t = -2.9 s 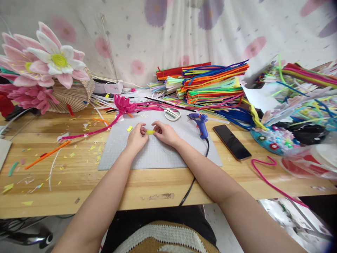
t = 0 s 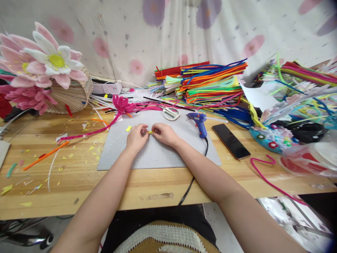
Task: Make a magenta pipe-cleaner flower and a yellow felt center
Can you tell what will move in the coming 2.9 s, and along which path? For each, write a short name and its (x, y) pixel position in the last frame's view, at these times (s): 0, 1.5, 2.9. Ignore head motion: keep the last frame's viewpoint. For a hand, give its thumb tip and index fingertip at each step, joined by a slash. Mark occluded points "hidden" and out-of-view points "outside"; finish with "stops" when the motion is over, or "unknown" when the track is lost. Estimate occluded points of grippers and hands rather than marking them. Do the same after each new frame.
small yellow felt strip: (150, 133) (150, 134) (128, 128)
left hand: (148, 133)/(148, 128) (149, 134)/(148, 126) (129, 122)/(123, 121)
right hand: (153, 134)/(152, 133) (154, 133)/(152, 131) (173, 119)/(177, 123)

